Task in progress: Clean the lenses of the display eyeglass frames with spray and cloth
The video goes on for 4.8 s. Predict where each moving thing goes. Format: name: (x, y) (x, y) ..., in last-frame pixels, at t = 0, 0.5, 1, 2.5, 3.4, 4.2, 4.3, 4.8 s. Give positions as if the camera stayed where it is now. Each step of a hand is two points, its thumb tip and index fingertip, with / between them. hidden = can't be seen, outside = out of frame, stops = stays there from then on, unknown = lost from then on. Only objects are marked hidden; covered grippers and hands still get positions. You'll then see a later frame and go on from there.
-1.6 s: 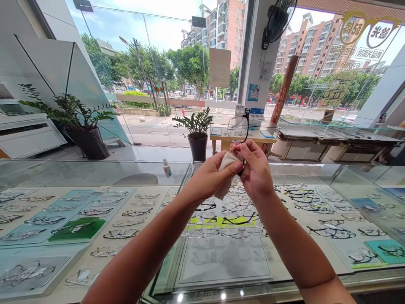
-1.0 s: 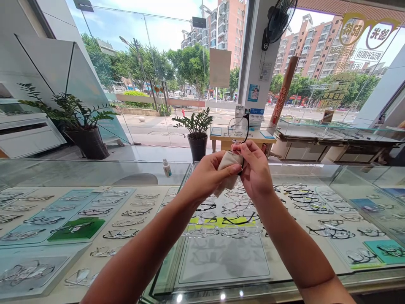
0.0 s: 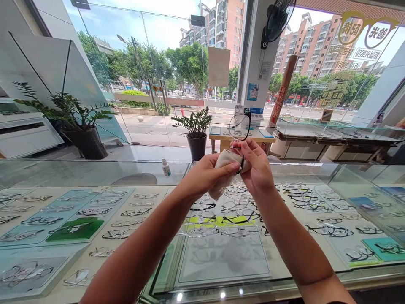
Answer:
left hand: (243, 164)/(236, 171) (244, 166)/(236, 171) (249, 167)/(242, 156) (247, 163)/(239, 162) (248, 165)/(239, 165) (248, 164)/(240, 159) (247, 159)/(239, 158) (230, 149)/(230, 163)

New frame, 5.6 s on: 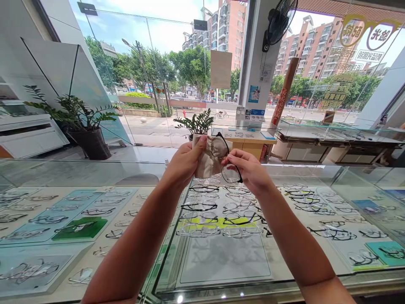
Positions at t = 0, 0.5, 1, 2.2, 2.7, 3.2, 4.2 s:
left hand: (212, 135)/(213, 151) (222, 148)/(220, 153) (227, 152)/(222, 151) (229, 154)/(220, 149) (217, 141)/(217, 152) (215, 140)/(214, 154) (220, 147)/(216, 156)
right hand: (226, 156)/(228, 161) (226, 158)/(227, 162) (228, 156)/(227, 160) (225, 160)/(222, 163) (222, 164)/(220, 166) (219, 169)/(214, 166) (226, 161)/(223, 164)

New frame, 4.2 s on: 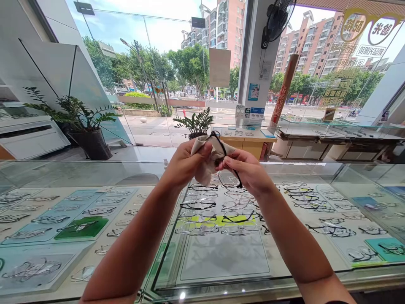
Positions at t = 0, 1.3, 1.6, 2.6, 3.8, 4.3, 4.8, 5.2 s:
beige cleaning cloth: (206, 159) (207, 156) (207, 156) (204, 158) (185, 145) stops
black half-rim eyeglasses: (224, 160) (219, 162) (219, 162) (236, 164) (224, 131) stops
left hand: (215, 146)/(213, 155) (222, 147)/(213, 155) (209, 136)/(211, 155) (232, 178)/(226, 138) (214, 142)/(195, 121) (213, 140)/(198, 124) (213, 140)/(197, 126) unknown
right hand: (222, 160)/(219, 162) (218, 164)/(214, 164) (217, 162)/(216, 167) (239, 164)/(240, 171) (242, 143)/(253, 126) (242, 142)/(250, 124) (240, 143)/(247, 126) (240, 143)/(247, 127)

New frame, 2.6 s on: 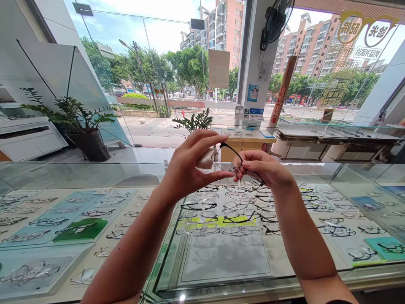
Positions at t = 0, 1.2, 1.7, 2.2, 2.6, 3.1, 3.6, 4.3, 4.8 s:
beige cleaning cloth: (206, 158) (187, 145) (188, 146) (188, 146) (188, 145) (188, 143) (190, 144) stops
black half-rim eyeglasses: (238, 164) (225, 132) stops
left hand: (234, 177)/(228, 138) (216, 143)/(196, 121) (215, 141)/(199, 125) (214, 140)/(199, 126) unknown
right hand: (241, 164)/(242, 171) (244, 144)/(254, 127) (243, 142)/(251, 124) (241, 143)/(248, 127) stops

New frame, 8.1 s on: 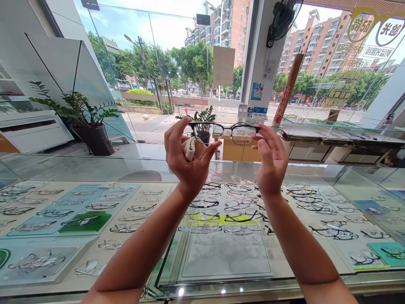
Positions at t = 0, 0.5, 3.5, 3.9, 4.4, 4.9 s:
beige cleaning cloth: (194, 149) (195, 146) (204, 146) (210, 151) (210, 149) (210, 147)
black half-rim eyeglasses: (227, 131) (226, 134) (235, 143) (240, 150) stops
left hand: (222, 141)/(188, 120) (221, 142)/(196, 120) (229, 149)/(212, 122) (235, 157)/(224, 126) (237, 158)/(219, 123) (235, 157)/(221, 127)
right hand: (260, 143)/(257, 121) (264, 145)/(261, 129) (254, 140)/(247, 136) (241, 149)/(239, 150) (241, 150)/(239, 151) (238, 150)/(239, 155)

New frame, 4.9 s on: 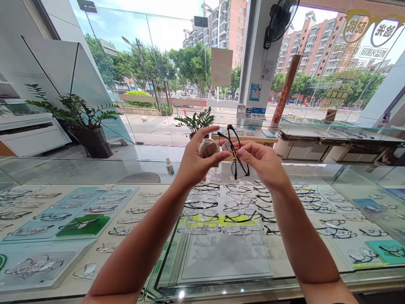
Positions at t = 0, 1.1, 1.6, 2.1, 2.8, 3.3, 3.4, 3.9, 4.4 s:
beige cleaning cloth: (208, 149) (195, 150) (195, 151) (198, 151) (198, 151) (197, 152) (198, 153) (207, 160) (213, 173)
black half-rim eyeglasses: (235, 151) (274, 148) (329, 198) (331, 215) hidden hidden hidden hidden hidden
thin dark-framed eyeglasses: hidden hidden hidden hidden hidden (318, 194) (317, 193) (320, 174) (251, 175)
left hand: (233, 158)/(219, 129) (217, 137)/(210, 130) (220, 144)/(213, 130) (218, 146)/(215, 131) (217, 149)/(215, 133) (217, 148)/(215, 133) (217, 148)/(218, 133) (229, 160)/(228, 148) (229, 172)/(224, 180)
right hand: (236, 151)/(237, 156) (278, 145)/(276, 148) (330, 192)/(327, 192) (334, 208)/(337, 211) (341, 197)/(339, 197) (324, 185)/(323, 186) (322, 185)/(321, 187) (326, 163)/(329, 165) (259, 159)/(262, 166)

